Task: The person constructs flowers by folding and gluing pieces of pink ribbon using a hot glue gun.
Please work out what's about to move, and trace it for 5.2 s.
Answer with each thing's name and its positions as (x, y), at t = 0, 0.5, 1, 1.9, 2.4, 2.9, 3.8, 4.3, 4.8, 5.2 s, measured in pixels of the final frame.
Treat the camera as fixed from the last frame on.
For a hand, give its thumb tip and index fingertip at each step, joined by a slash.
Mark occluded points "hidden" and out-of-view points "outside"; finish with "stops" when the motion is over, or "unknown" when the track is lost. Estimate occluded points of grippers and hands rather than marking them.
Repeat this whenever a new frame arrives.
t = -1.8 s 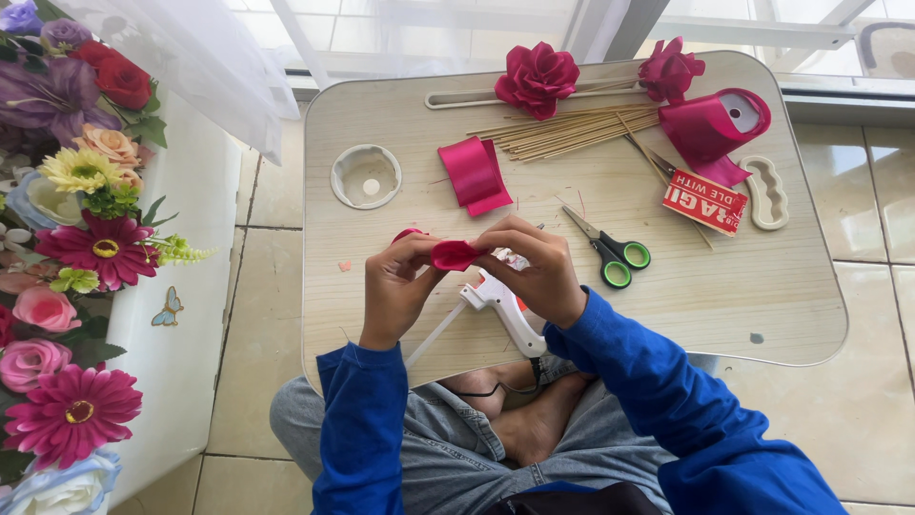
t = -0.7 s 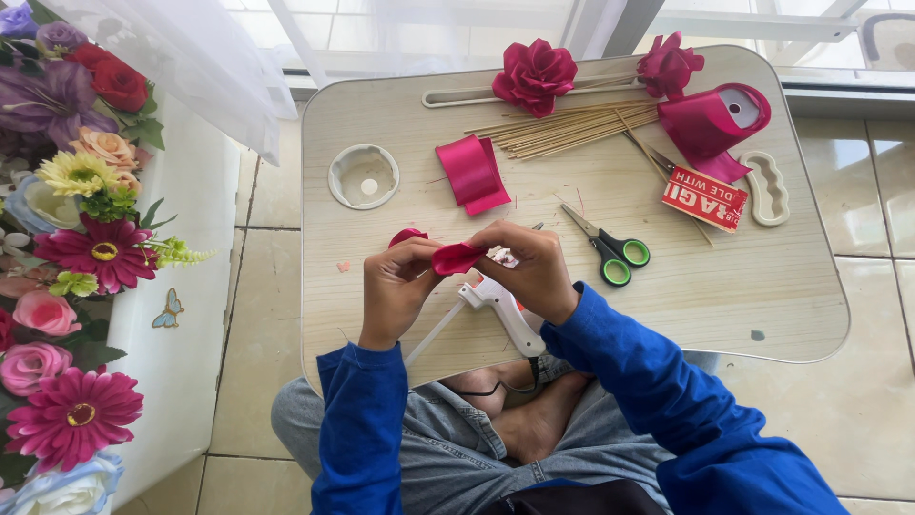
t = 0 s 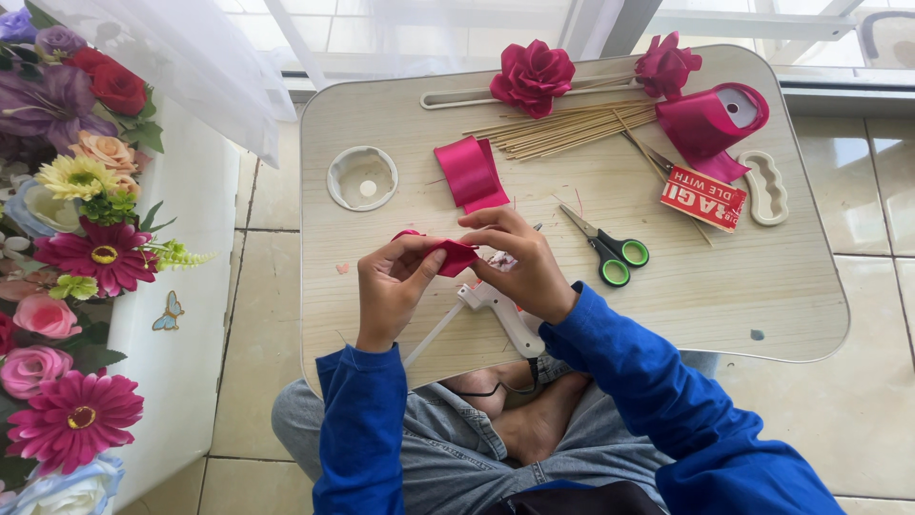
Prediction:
folded pink ribbon petal: (455, 257) (451, 264) (443, 259) (444, 264) (447, 263) (384, 249) (378, 274) (363, 277) stops
left hand: (446, 257)/(443, 240) (449, 259)/(444, 233) (440, 250)/(441, 235) (443, 257)/(441, 240) (447, 258)/(443, 240) (382, 233)/(375, 218) (363, 260)/(363, 245) (358, 278)/(343, 259) (363, 209)/(369, 209) (369, 209)/(377, 210)
right hand: (466, 256)/(461, 243) (466, 255)/(463, 249) (461, 259)/(458, 245) (462, 261)/(462, 256) (469, 261)/(463, 252) (489, 234)/(488, 232) (536, 207)/(514, 199) (520, 223)/(520, 220) (486, 181)/(488, 152) (505, 204)/(503, 199)

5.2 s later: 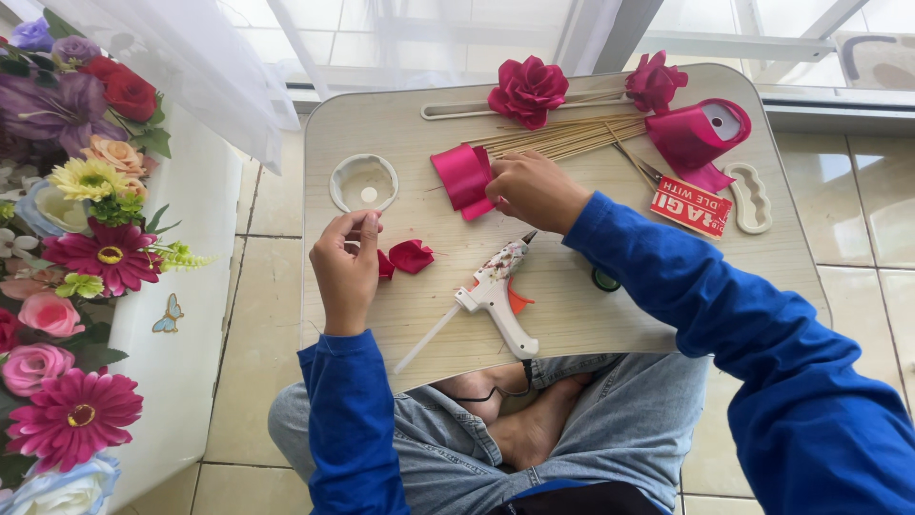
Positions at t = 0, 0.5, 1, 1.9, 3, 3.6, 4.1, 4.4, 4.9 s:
pink satin ribbon piece: (465, 176) (476, 179) (477, 165) (435, 235) (450, 227) (448, 220) stops
pink satin ribbon piece: hidden hidden (495, 140) (529, 167) stops
left hand: (371, 212)/(378, 213) (380, 213)/(385, 210) (422, 225)/(430, 222) (424, 216)/(437, 214) (422, 222)/(428, 200) (432, 227)/(437, 217) (459, 238)/(447, 212) stops
right hand: (501, 210)/(499, 206) (492, 201)/(495, 187) (494, 181)/(506, 169) (483, 249)/(469, 244) (497, 220)/(474, 221) (463, 237)/(463, 237) (465, 218)/(465, 215) (462, 223)/(465, 213) (462, 228)/(467, 202)

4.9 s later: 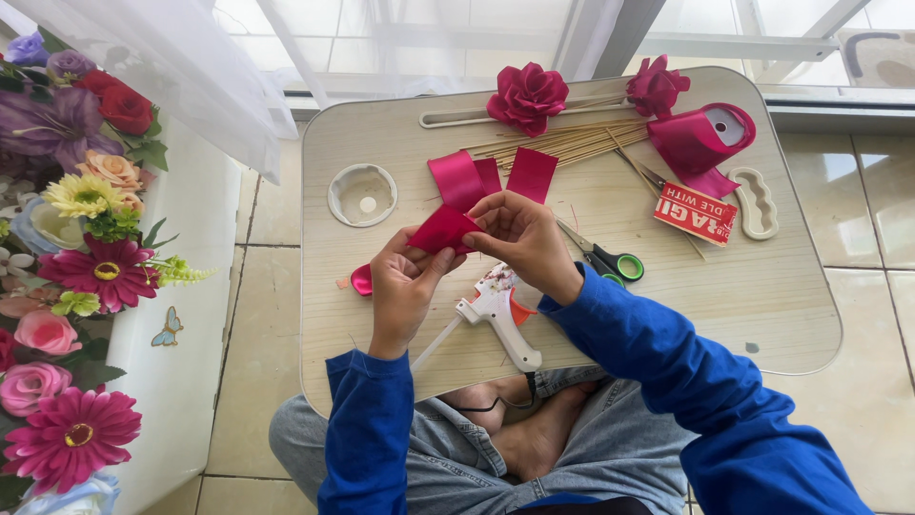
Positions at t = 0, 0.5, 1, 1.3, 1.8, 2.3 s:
white hot glue gun: (493, 303) (493, 303) (493, 303) (493, 303) (516, 302) (554, 312)
left hand: (452, 251)/(443, 227) (450, 250)/(438, 223) (444, 243)/(429, 221) (438, 243)/(424, 228) (428, 243)/(419, 228) (456, 255)/(444, 236)
right hand: (463, 241)/(468, 214) (466, 242)/(470, 214) (483, 242)/(496, 213) (487, 357)/(532, 314) (521, 346)/(534, 311) (558, 351)/(527, 315)

